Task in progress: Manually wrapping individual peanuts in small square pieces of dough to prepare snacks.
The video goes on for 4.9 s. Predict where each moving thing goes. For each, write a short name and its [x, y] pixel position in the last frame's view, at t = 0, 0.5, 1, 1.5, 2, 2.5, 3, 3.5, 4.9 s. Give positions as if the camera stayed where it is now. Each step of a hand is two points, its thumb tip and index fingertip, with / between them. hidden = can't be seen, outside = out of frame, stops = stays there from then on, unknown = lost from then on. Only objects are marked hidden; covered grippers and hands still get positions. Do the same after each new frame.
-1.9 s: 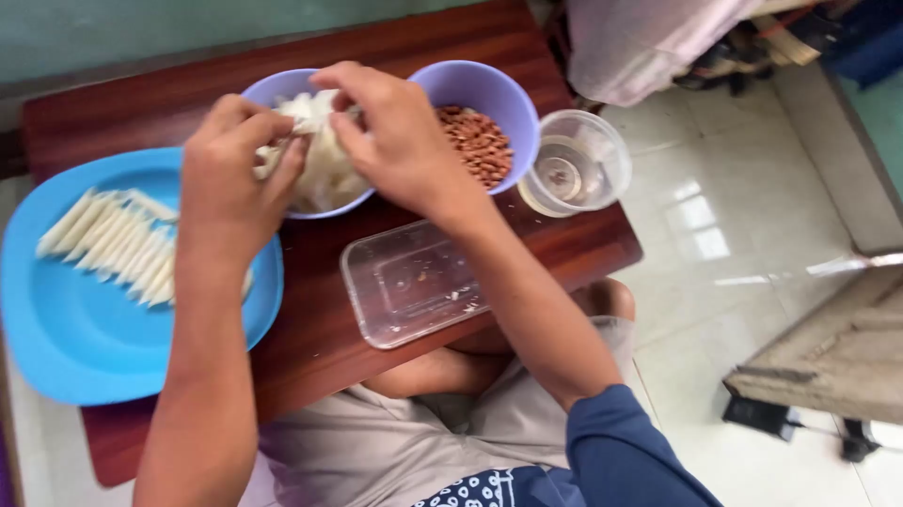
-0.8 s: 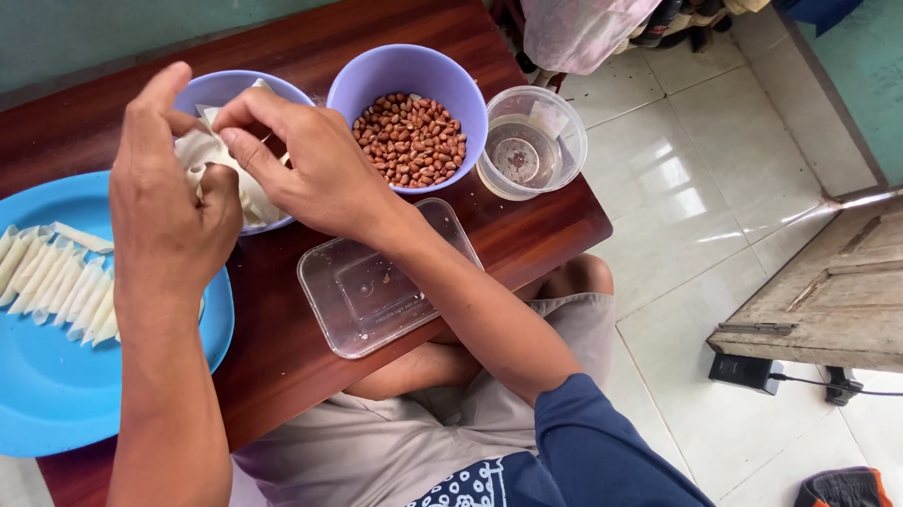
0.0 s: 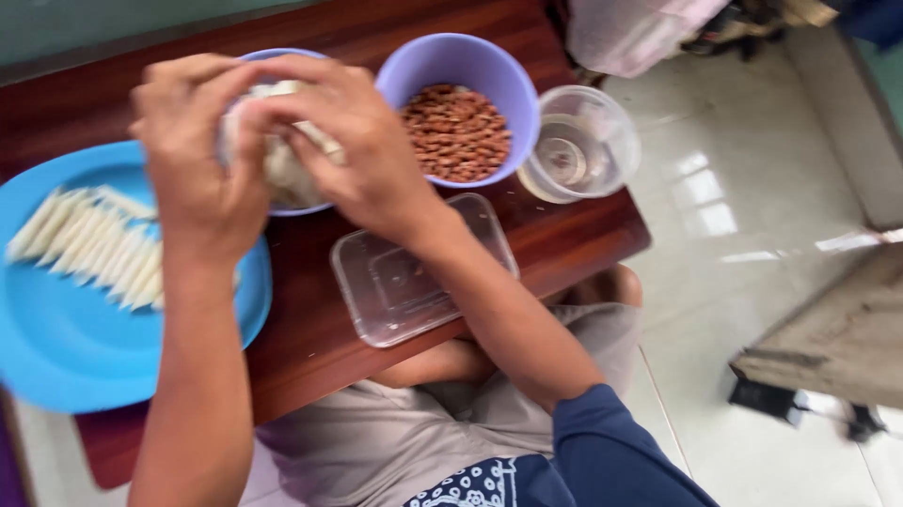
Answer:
thin white dough wrapper: hidden [237, 114] [243, 128] [202, 150] [230, 157] [331, 203] [435, 224] [385, 251] [406, 282]
left hand: [266, 109]/[265, 72] [229, 117]/[219, 85] [204, 162]/[197, 158] [177, 124]/[170, 109] [247, 167]/[179, 80] [346, 215]/[302, 103] [410, 265]/[408, 198] [362, 245]/[359, 227] [397, 300]/[386, 285]
right hand: [286, 145]/[258, 115] [243, 130]/[239, 109] [248, 129]/[246, 115] [235, 104]/[205, 42] [240, 127]/[224, 112] [336, 188]/[323, 127] [463, 248]/[445, 200] [448, 259]/[424, 262] [412, 264]/[404, 256]

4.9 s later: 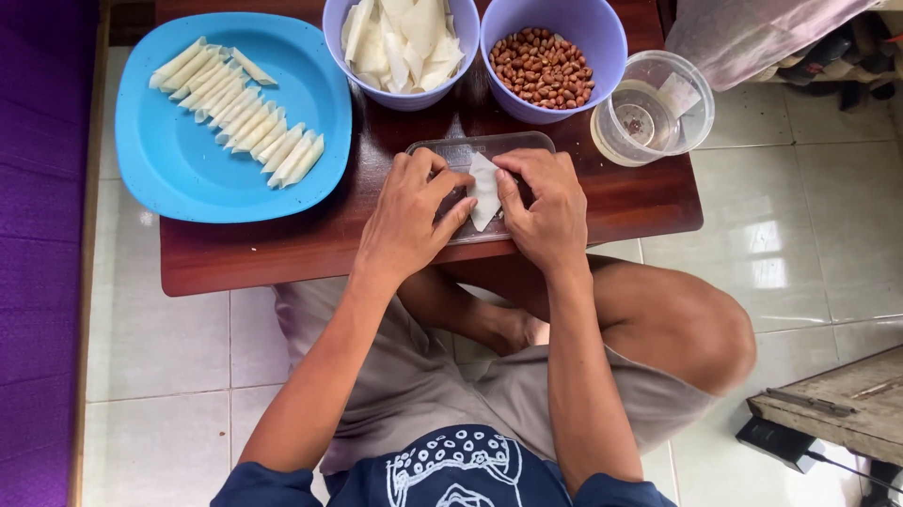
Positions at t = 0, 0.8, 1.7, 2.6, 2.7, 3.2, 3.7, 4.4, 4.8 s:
thin white dough wrapper: [484, 190] [489, 188] [497, 166] [510, 174] stops
left hand: [473, 200]/[467, 186] [477, 199]/[477, 185] [485, 178]/[480, 162] [522, 7]/outside [524, 42]/[527, 12] [522, 45]/[521, 20] [520, 43]/[519, 19] [521, 43]/[519, 18] [525, 47]/[520, 34]
right hand: [499, 168]/[493, 161] [509, 164]/[504, 154] [525, 154]/[500, 152] [609, 3]/outside [619, 8]/outside [577, 18]/[566, 9] outside [555, 18]/[542, 7] [584, 30]/[545, 14]

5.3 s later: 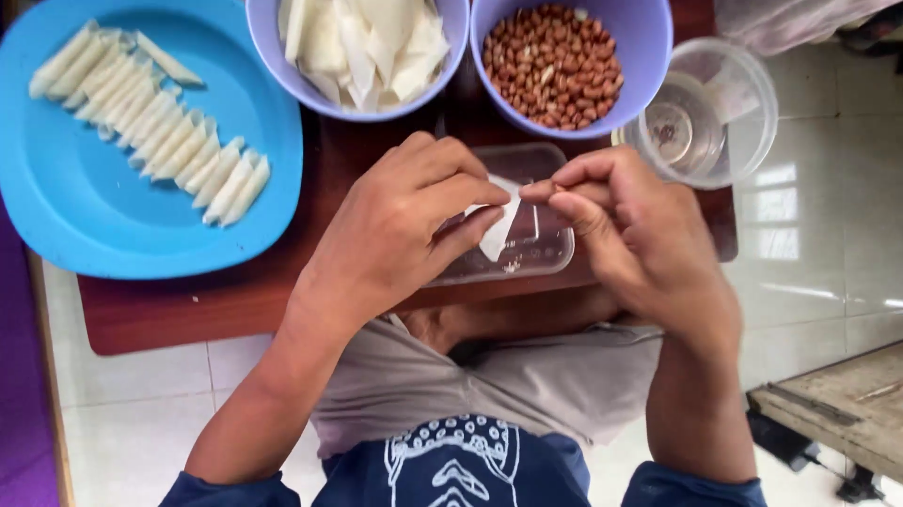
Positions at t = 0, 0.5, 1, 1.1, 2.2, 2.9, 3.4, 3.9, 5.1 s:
thin white dough wrapper: [498, 215] [477, 197] [475, 193] [475, 193] [477, 190] [479, 189] [477, 193] [477, 191] [469, 193]
small peanut: [496, 152] [482, 247] [477, 240] [476, 239] hidden hidden hidden hidden hidden
left hand: [497, 213]/[500, 201] [471, 248]/[471, 239] [467, 242]/[466, 232] [467, 244]/[466, 230] [466, 238]/[464, 233] [468, 236]/[464, 227] [467, 233]/[463, 223] [467, 236]/[463, 226] [463, 232]/[462, 214]
right hand: [559, 206]/[563, 183] [490, 246]/[484, 233] [490, 249]/[477, 230] [489, 244]/[479, 230] [489, 241]/[482, 229] [485, 234]/[483, 221] [487, 239]/[481, 226] [488, 235]/[477, 222] [485, 224]/[477, 216]

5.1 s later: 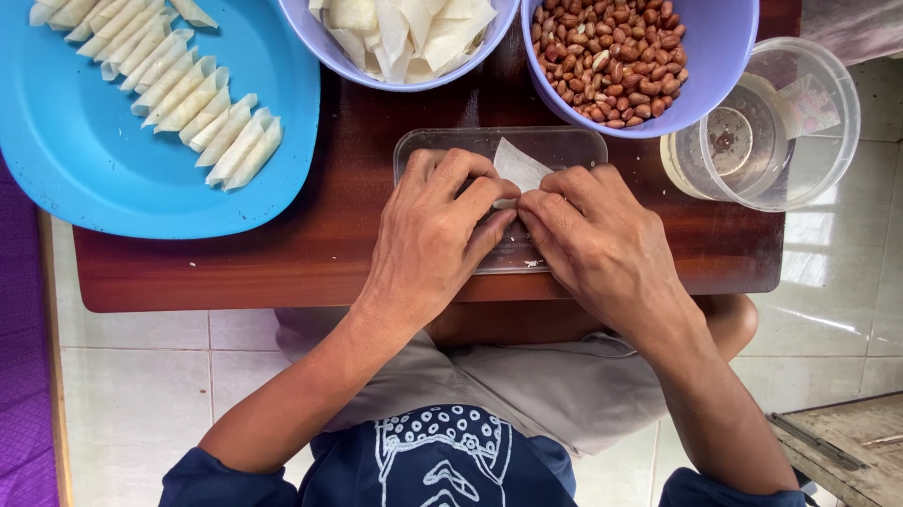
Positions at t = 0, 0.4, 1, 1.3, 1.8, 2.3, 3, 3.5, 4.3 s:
thin white dough wrapper: [518, 173] [514, 171] [508, 172] [505, 171] [503, 172] [502, 172] [499, 177] stops
left hand: [505, 216]/[509, 196] [503, 212]/[503, 200] [500, 210]/[497, 202] [497, 208]/[494, 200] [495, 208]/[492, 201] [495, 203]/[491, 185] [495, 201]/[491, 183] [493, 196]/[488, 178] [483, 188]/[479, 162]
right hand: [531, 211]/[524, 201] [537, 210]/[521, 192] [536, 206]/[519, 192] [528, 203]/[516, 190] [520, 199]/[516, 186] [520, 191]/[512, 188] [519, 189]/[511, 180] [520, 187]/[506, 172] [515, 176]/[508, 168]

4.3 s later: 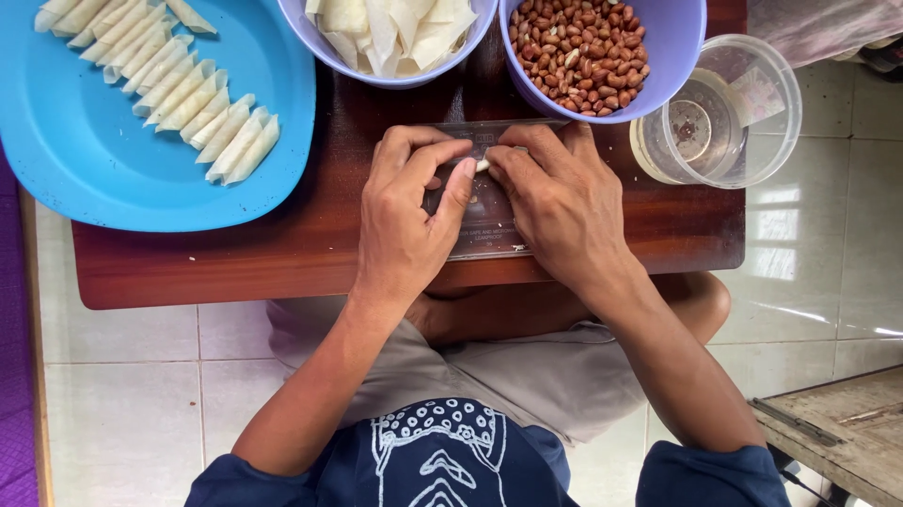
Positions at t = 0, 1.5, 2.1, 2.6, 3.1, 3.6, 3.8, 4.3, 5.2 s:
thin white dough wrapper: [481, 165] [502, 200] [388, 219] [365, 236] [294, 236] [324, 248] [392, 206] [546, 174] [255, 188]
left hand: [471, 169]/[467, 146] [526, 220]/[505, 201] [423, 268]/[389, 224] [368, 238]/[369, 211] [297, 234]/[286, 184] [329, 227]/[327, 215] [336, 181]/[357, 182] [530, 201]/[528, 171] [23, 56]/[60, 92]
right hand: [500, 161]/[494, 153] [528, 221]/[511, 204] [415, 226]/[409, 232] [393, 231]/[381, 231] [328, 234]/[321, 229] [351, 238]/[343, 234] [408, 198]/[406, 193] [557, 175]/[538, 172] [284, 199]/[286, 196]

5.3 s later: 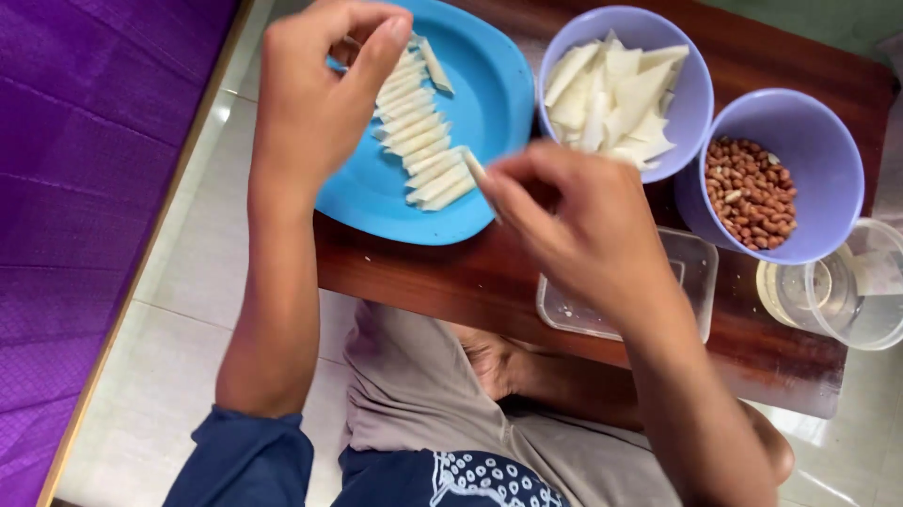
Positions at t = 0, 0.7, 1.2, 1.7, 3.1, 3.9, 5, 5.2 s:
thin white dough wrapper: [480, 180] [450, 68] [453, 70] hidden [439, 83] stops
thin white dough wrapper: hidden hidden hidden hidden [683, 57] [686, 59] [725, 253] [709, 297]
left hand: [403, 35]/[407, 22] [426, 54]/[423, 53] [429, 53]/[421, 55] [559, 106]/[558, 101] [614, 27]/[632, 3] [656, 76]/[693, 39] [723, 276]/[747, 202] [711, 326]/[709, 313]
right hand: [490, 187]/[488, 186] [463, 55]/[463, 35] [471, 42]/[463, 39] [695, 112]/[690, 107] [716, 70]/[708, 49] [712, 53]/[699, 50] [723, 272]/[736, 268] [709, 300]/[710, 299]

